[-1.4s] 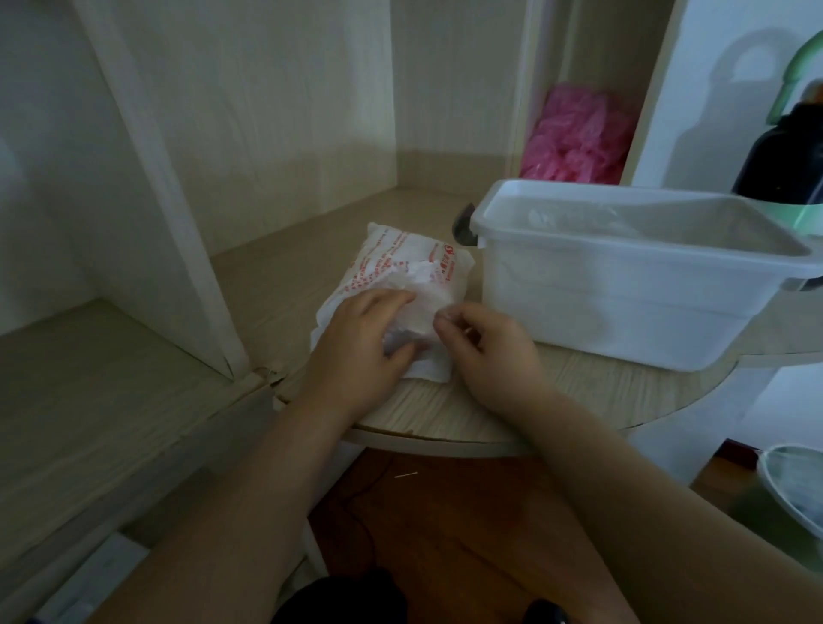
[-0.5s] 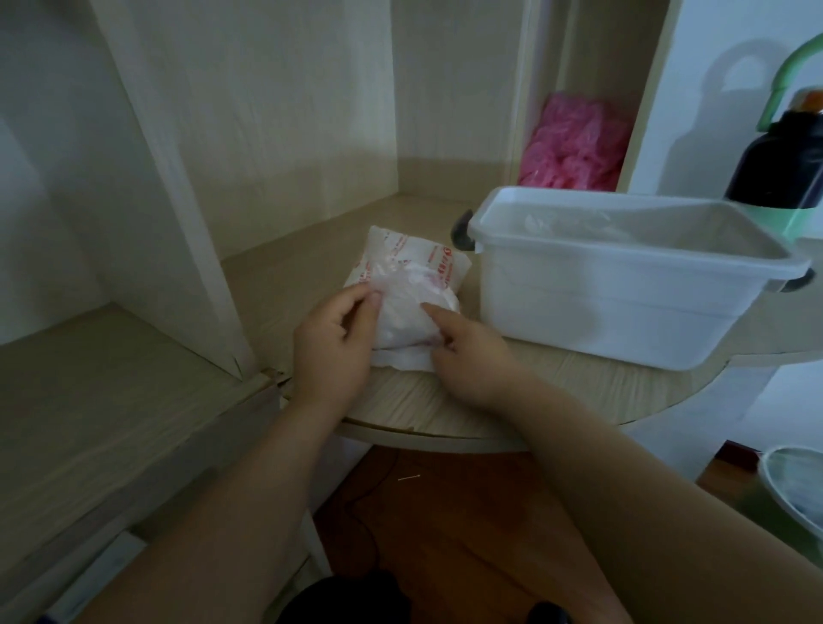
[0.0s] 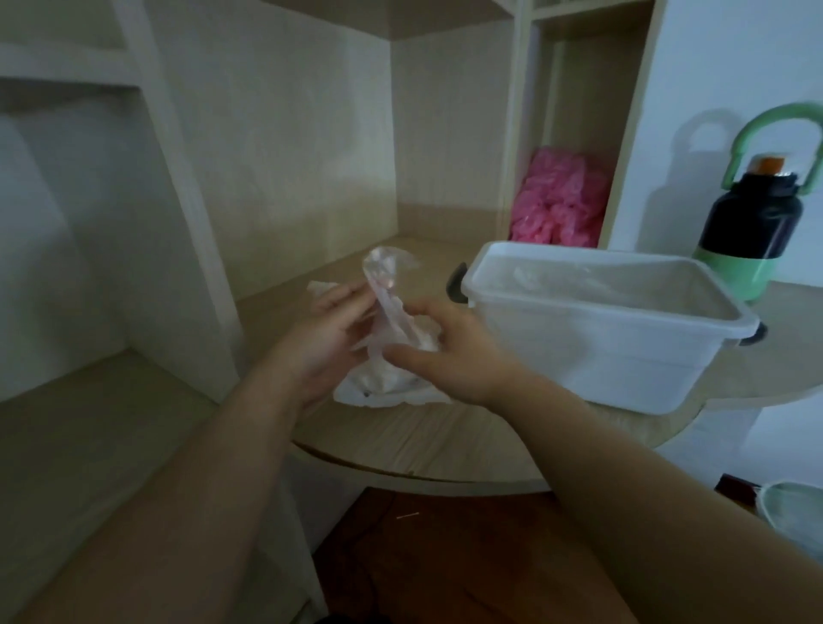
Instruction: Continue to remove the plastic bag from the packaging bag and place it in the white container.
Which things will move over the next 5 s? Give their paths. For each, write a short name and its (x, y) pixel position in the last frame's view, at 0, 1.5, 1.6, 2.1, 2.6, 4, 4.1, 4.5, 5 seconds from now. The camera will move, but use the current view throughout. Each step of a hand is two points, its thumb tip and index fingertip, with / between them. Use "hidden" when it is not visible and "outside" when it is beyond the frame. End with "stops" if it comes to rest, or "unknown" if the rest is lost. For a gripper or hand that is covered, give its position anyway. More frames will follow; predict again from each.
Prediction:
white packaging bag with red print: (383, 360) (383, 360) (383, 360) (383, 360) (383, 360) (358, 338) (358, 338) (382, 331) (387, 336)
clear thin plastic bag: (392, 309) (549, 172) (553, 171) (552, 255) (584, 291) hidden hidden hidden hidden
clear thin plastic bag: hidden hidden hidden hidden hidden (397, 357) (395, 356) (407, 341) (407, 340)
left hand: (381, 289)/(395, 283) (492, 161)/(486, 117) (512, 146)/(474, 91) (469, 202)/(437, 176) (569, 302)/(569, 295) (388, 384)/(388, 368) (394, 375)/(391, 379) (405, 355)/(410, 351) (381, 334)/(386, 338)
right hand: (382, 339)/(395, 315) (616, 144)/(616, 153) (620, 147)/(621, 154) (649, 221)/(638, 229) (631, 246)/(624, 213) (422, 385)/(422, 345) (418, 383)/(418, 339) (429, 368)/(433, 328) (405, 388)/(411, 355)

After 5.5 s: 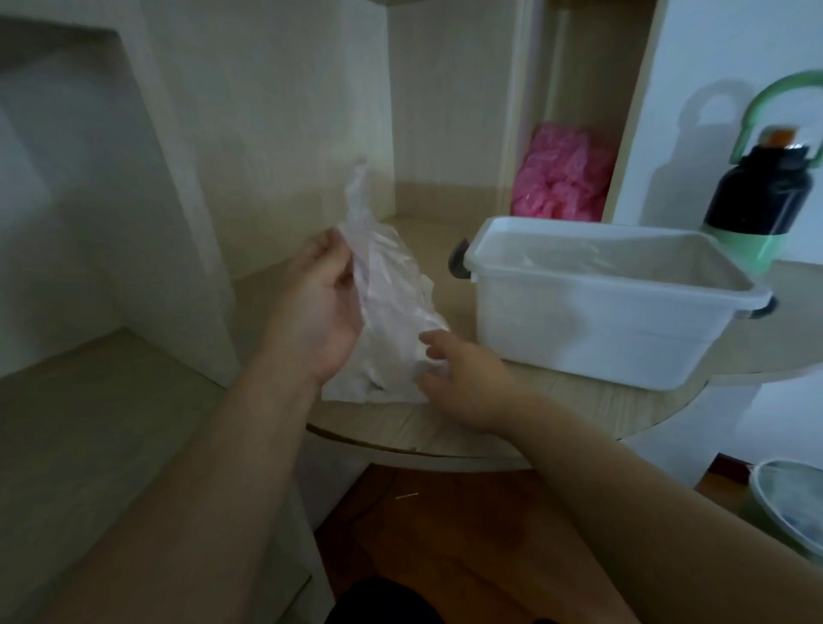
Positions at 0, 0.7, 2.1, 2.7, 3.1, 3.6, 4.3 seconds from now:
white packaging bag with red print: (373, 360) (405, 350) (405, 350) (379, 316) (385, 313) (391, 319) (393, 327)
clear thin plastic bag: (383, 289) (542, 227) (567, 269) hidden hidden hidden hidden
clear thin plastic bag: hidden hidden hidden (415, 332) (404, 330) (404, 333) (352, 320)
left hand: (355, 239)/(372, 233) (504, 226)/(510, 209) (544, 232)/(557, 212) (404, 361)/(408, 343) (400, 354)/(397, 370) (386, 338)/(392, 341) (308, 310)/(318, 306)
right hand: (411, 368)/(416, 322) (574, 149)/(581, 182) (606, 219)/(579, 213) (426, 359)/(416, 342) (429, 360)/(418, 321) (421, 365)/(425, 322) (401, 384)/(407, 344)

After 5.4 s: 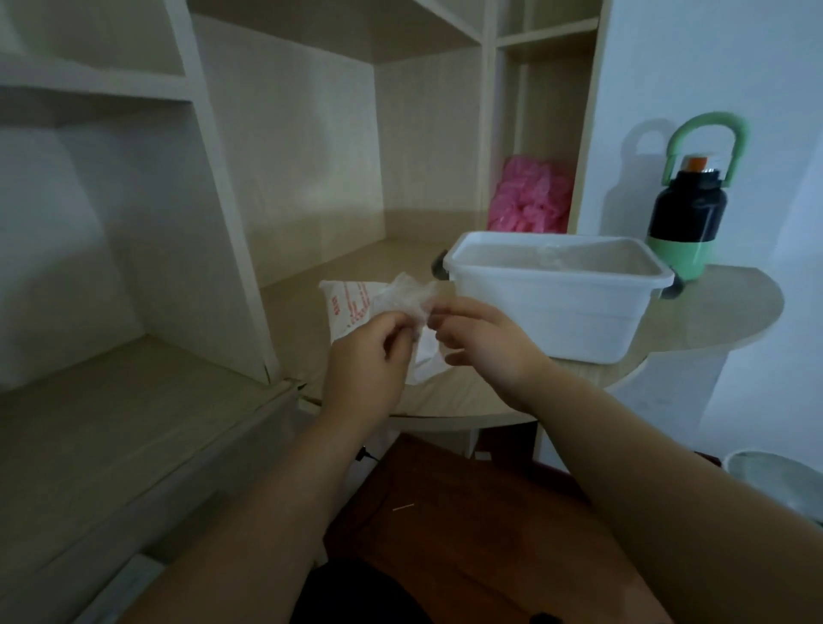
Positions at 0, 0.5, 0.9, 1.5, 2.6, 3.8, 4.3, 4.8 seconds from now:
clear thin plastic bag: (411, 309) (405, 306) (393, 324) (376, 317) (414, 243) (508, 222) (537, 208) (537, 261)
left hand: (411, 323)/(421, 319) (401, 306)/(407, 303) (387, 317)/(393, 329) (323, 285)/(328, 288) (383, 183)/(393, 188) (522, 184)/(518, 179) (498, 152)/(487, 116) (524, 248)/(527, 252)
right hand: (435, 322)/(411, 304) (428, 321)/(401, 304) (382, 334)/(375, 321) (425, 328)/(444, 312) (430, 216)/(457, 159) (552, 172)/(589, 136) (603, 213)/(609, 210) (557, 244)/(556, 228)

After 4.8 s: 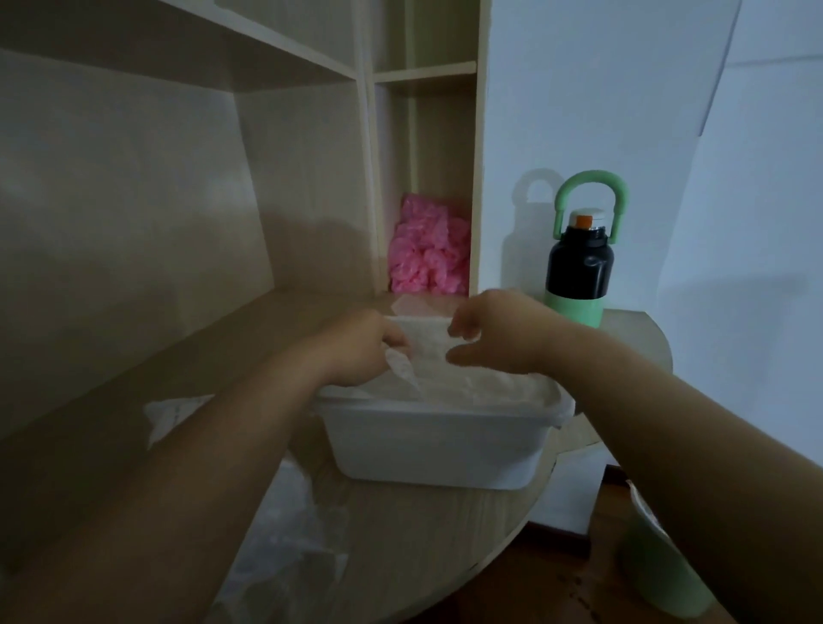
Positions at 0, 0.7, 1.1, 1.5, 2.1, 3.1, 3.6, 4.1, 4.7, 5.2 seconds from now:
clear thin plastic bag: (306, 556) (306, 556) (306, 556) (278, 485) (326, 381) (405, 343) (439, 347) (434, 358) (419, 377) hidden
left hand: (407, 352)/(414, 351) (394, 340)/(399, 326) (305, 448)/(300, 449) (280, 492)/(293, 497) (313, 337)/(319, 351) (349, 306)/(345, 307) (423, 391)/(424, 361) (413, 379)/(419, 345) (399, 346)/(407, 340) (244, 500)/(244, 498)
right hand: (443, 354)/(443, 324) (459, 327)/(445, 313) (312, 450)/(319, 435) (286, 461)/(289, 480) (357, 293)/(401, 247) (470, 283)/(470, 296) (514, 324)/(516, 285) (465, 405)/(458, 379) (438, 343)/(433, 313) (265, 458)/(260, 437)

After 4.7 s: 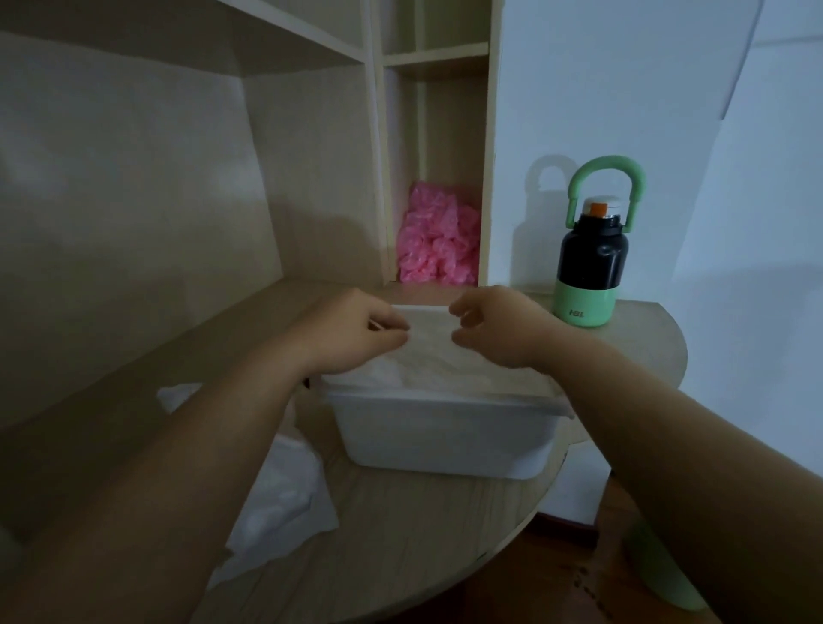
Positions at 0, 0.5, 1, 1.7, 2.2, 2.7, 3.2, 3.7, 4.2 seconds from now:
white packaging bag with red print: (273, 489) (273, 489) (215, 456) (213, 455) (208, 446) (213, 440) (216, 433) (263, 470) (263, 470)
clear thin plastic bag: hidden hidden (260, 473) (261, 472) (259, 471) (256, 457) (250, 418) (374, 347) (403, 345)
left hand: (411, 335)/(419, 329) (258, 484)/(258, 482) (247, 513)/(250, 510) (254, 494)/(252, 500) (266, 490)/(233, 439) (282, 473)/(238, 424) (265, 469)/(222, 407) (299, 339)/(310, 313) (291, 297)/(315, 257)
right hand: (449, 332)/(444, 302) (278, 444)/(273, 423) (289, 511)/(280, 452) (279, 506)/(295, 439) (275, 424)/(268, 451) (291, 395)/(267, 380) (306, 344)/(265, 345) (436, 298)/(418, 287) (468, 345)/(470, 281)

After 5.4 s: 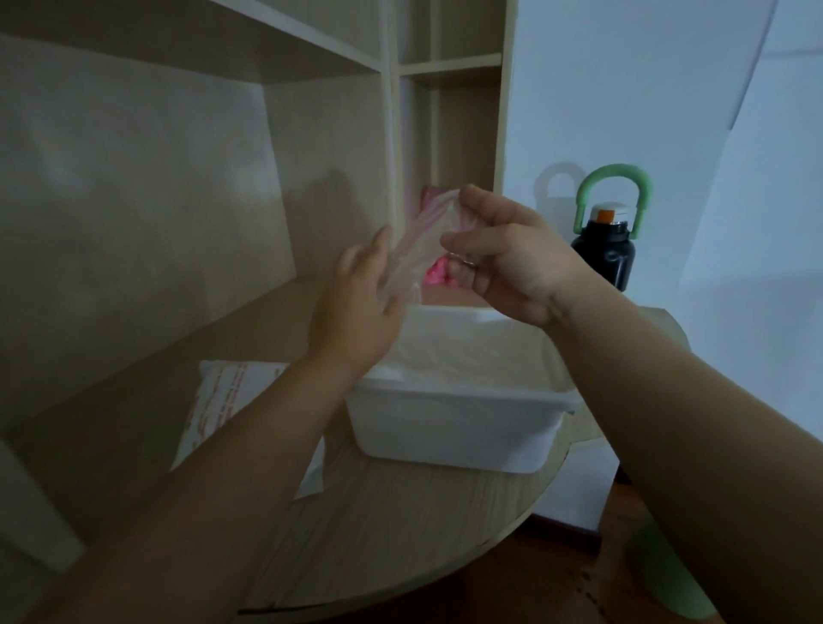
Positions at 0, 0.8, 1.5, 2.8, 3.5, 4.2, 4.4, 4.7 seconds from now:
white packaging bag with red print: (231, 409) (231, 409) (231, 409) (236, 428) (237, 432) (232, 420) (231, 418) (218, 423)
clear thin plastic bag: (418, 251) (454, 348) hidden hidden hidden hidden hidden hidden
clear thin plastic bag: hidden hidden hidden (274, 442) (281, 451) (272, 442) (260, 454) (292, 381)
left hand: (404, 283)/(388, 221) (429, 378)/(442, 357) (282, 379)/(293, 382) (267, 476)/(275, 471) (254, 483)/(259, 488) (284, 465)/(273, 436) (279, 468)/(259, 471) (315, 446)/(263, 382)
right hand: (439, 251)/(455, 200) (466, 372)/(474, 349) (316, 369)/(309, 360) (293, 480)/(291, 426) (275, 499)/(282, 495) (258, 411)/(257, 438) (256, 389)/(255, 433) (316, 310)/(318, 326)

